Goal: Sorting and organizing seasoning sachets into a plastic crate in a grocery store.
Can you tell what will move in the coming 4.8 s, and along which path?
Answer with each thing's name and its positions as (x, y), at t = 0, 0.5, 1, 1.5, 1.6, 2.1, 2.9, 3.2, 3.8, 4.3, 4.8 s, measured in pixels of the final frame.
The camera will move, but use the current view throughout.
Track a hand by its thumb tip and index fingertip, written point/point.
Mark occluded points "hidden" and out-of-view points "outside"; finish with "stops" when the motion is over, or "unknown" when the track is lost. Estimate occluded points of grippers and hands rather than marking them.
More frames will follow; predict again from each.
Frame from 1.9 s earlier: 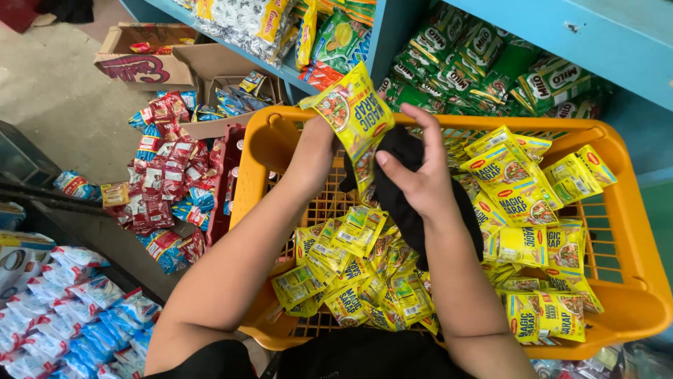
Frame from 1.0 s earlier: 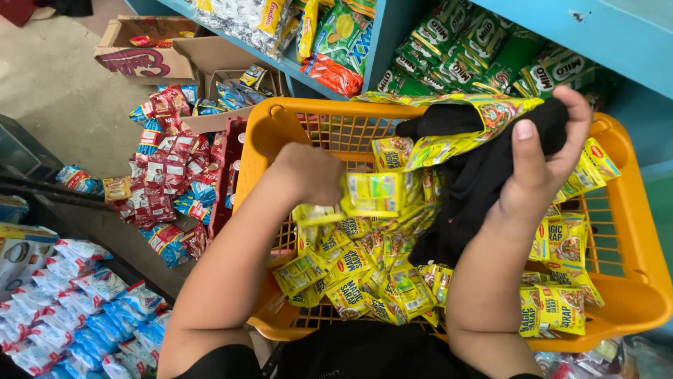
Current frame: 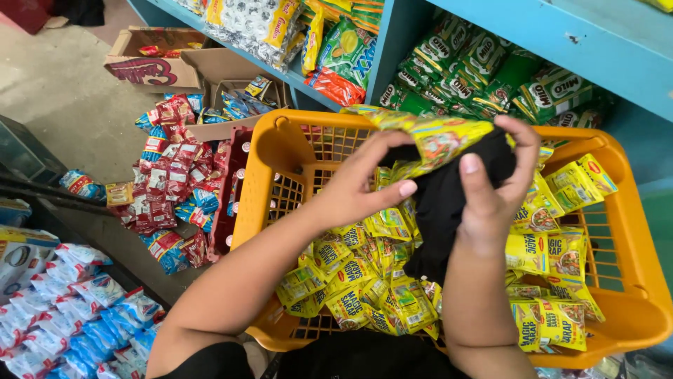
long yellow Magic Sarap sachet strip: (436, 137) (288, 119) (294, 135) (393, 156) (352, 142) (348, 108) (376, 131) (371, 120) (372, 123) (365, 125) (383, 134)
black cloth: (447, 205) (402, 218) (413, 215) (500, 230) (463, 229) (442, 188) (417, 211) (412, 208) (414, 215) (407, 220) (414, 217)
left hand: (411, 187)/(414, 143) (261, 119)/(288, 67) (194, 106)/(211, 55) (278, 86)/(302, 73) (271, 82)/(293, 64) (352, 113)/(362, 115) (390, 139)/(409, 140) (379, 132)/(385, 123) (366, 125)/(382, 106) (341, 165)/(382, 109) (387, 154)/(403, 149)
right hand: (459, 160)/(498, 121) (361, 221)/(350, 168) (394, 183)/(400, 151) (502, 231)/(562, 202) (452, 230)/(461, 177) (445, 161)/(487, 127) (418, 145)/(431, 124) (380, 162)/(396, 140) (396, 148)/(409, 129) (384, 176)/(393, 140) (392, 164)/(431, 128)

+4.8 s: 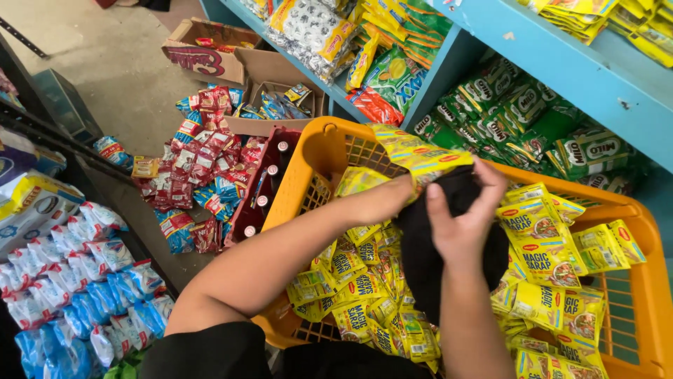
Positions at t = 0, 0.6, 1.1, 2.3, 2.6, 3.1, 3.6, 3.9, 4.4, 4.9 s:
long yellow Magic Sarap sachet strip: (424, 156) (397, 139) (392, 130) (393, 139) (388, 140) (392, 147) (387, 157) (378, 144) (374, 146) (399, 159)
black cloth: (442, 242) (441, 243) (434, 240) (434, 240) (435, 242) (431, 245) (436, 241) (429, 241) (428, 244) (431, 238)
left hand: (425, 176)/(440, 174) (391, 130)/(423, 111) (379, 119)/(418, 100) (393, 135)/(427, 122) (378, 129)/(418, 104) (403, 149)/(426, 129) (415, 159)/(448, 139) (393, 138)/(424, 125) (393, 135)/(428, 121) (396, 144)/(420, 134)
right hand: (429, 186)/(476, 159) (373, 203)/(395, 178) (379, 207)/(397, 176) (377, 199)/(394, 185) (396, 190)/(413, 175) (408, 194)/(451, 163) (427, 184)/(444, 175) (380, 200)/(399, 191) (392, 195)/(412, 180) (444, 186)/(459, 163)

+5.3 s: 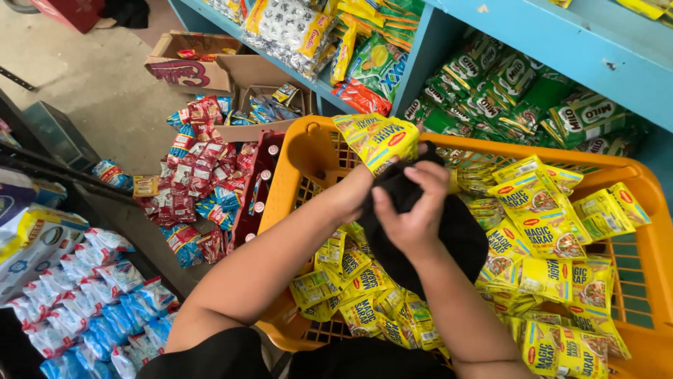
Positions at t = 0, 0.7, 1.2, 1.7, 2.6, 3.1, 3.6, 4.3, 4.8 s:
long yellow Magic Sarap sachet strip: (381, 141) (388, 146) (386, 148) (380, 139) (362, 138) (398, 153) (390, 158) (365, 135) (356, 137)
left hand: (399, 154)/(419, 136) (401, 144)/(413, 131) (401, 159)/(412, 123) (401, 146)/(430, 136) (366, 131)/(384, 107) (380, 136)/(390, 111) (413, 152)/(427, 142) (358, 118)/(385, 97) (335, 107)/(378, 89)
right hand: (375, 190)/(410, 168) (417, 163)/(432, 154) (399, 182)/(416, 164) (374, 193)/(401, 176) (364, 193)/(378, 176) (419, 187)/(438, 146) (429, 152)/(447, 143) (355, 195)/(365, 177) (394, 172)/(414, 141)

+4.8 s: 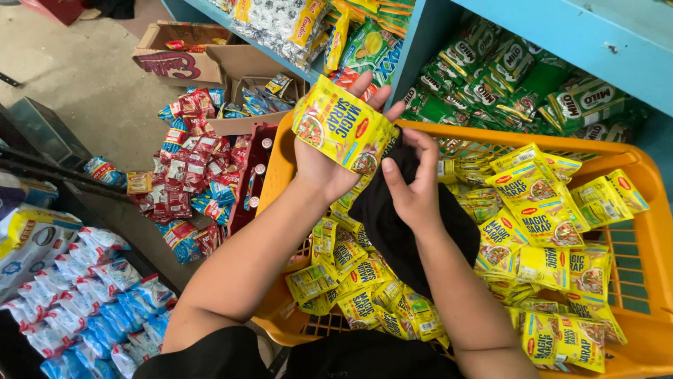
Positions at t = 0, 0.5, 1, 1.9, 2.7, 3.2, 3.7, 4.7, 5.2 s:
long yellow Magic Sarap sachet strip: (345, 128) (345, 136) (373, 171) (397, 190) (385, 141) (362, 223) (423, 222) (427, 179) (419, 150)
black cloth: (408, 221) (410, 229) (380, 258) stops
left hand: (322, 98)/(367, 77) (298, 103)/(344, 92) (388, 186)/(435, 164) (391, 142)/(407, 146) (380, 127)/(389, 108) (334, 315)/(311, 316) outside (397, 190)/(382, 156) (393, 164)/(382, 124)
right hand: (386, 163)/(406, 131) (385, 166)/(386, 166) (435, 153)/(407, 163) (448, 153)/(445, 137) (429, 156)/(421, 147) (398, 149)/(375, 153) (453, 127)/(426, 122) (467, 157)/(493, 117) (486, 163)/(497, 126)

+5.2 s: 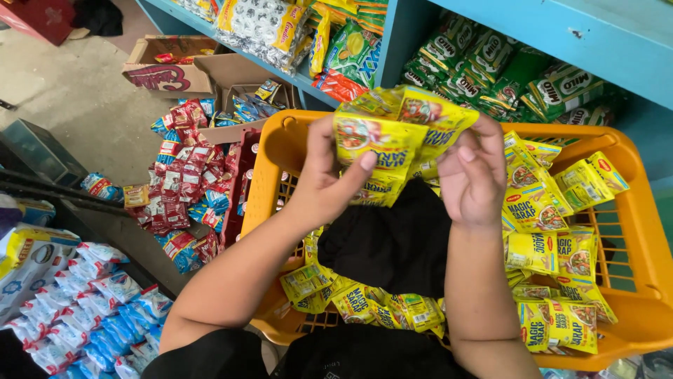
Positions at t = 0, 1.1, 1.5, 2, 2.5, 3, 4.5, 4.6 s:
long yellow Magic Sarap sachet strip: (397, 145) (356, 144) (370, 158) (376, 193) (358, 190) (395, 194) (295, 134) (295, 133)
left hand: (371, 161)/(357, 123) (139, 109)/(109, 110) (151, 89)/(113, 99) (301, 116)/(257, 92) (276, 112)/(222, 95) (342, 162)/(376, 122) (158, 104)/(166, 86) (153, 109)/(152, 89)
right hand: (464, 154)/(472, 117) (586, 141)/(651, 120) (549, 235)/(555, 195) (495, 263)/(495, 237) (438, 267)/(453, 217) (417, 180)/(445, 144) (420, 205)/(412, 175) (422, 202)/(413, 169)

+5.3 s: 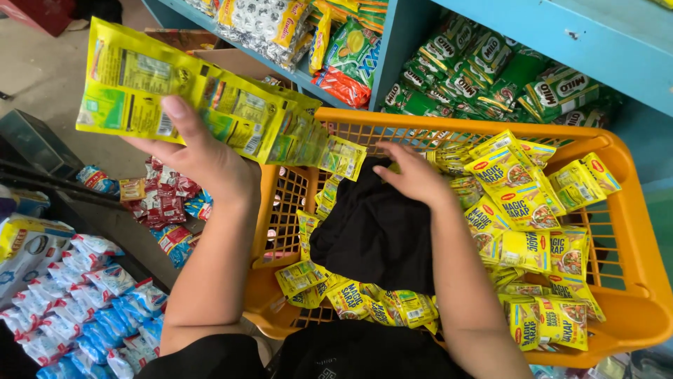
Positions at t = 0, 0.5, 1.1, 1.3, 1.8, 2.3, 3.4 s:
long yellow Magic Sarap sachet strip: (237, 114) (257, 116) (380, 172) (394, 182) (360, 147) (294, 131) (279, 113)
left hand: (169, 108)/(121, 102) (220, 110)/(153, 102) (378, 162)/(343, 103) (385, 178)/(377, 127) (353, 140)/(339, 109) (227, 91)/(251, 87) (202, 80)/(228, 58)
right hand: (379, 172)/(379, 146) (380, 167)/(372, 159) (432, 172)/(449, 172) (414, 156)/(422, 155) (414, 168)/(450, 97) (347, 205)/(361, 131) (354, 192)/(385, 121)

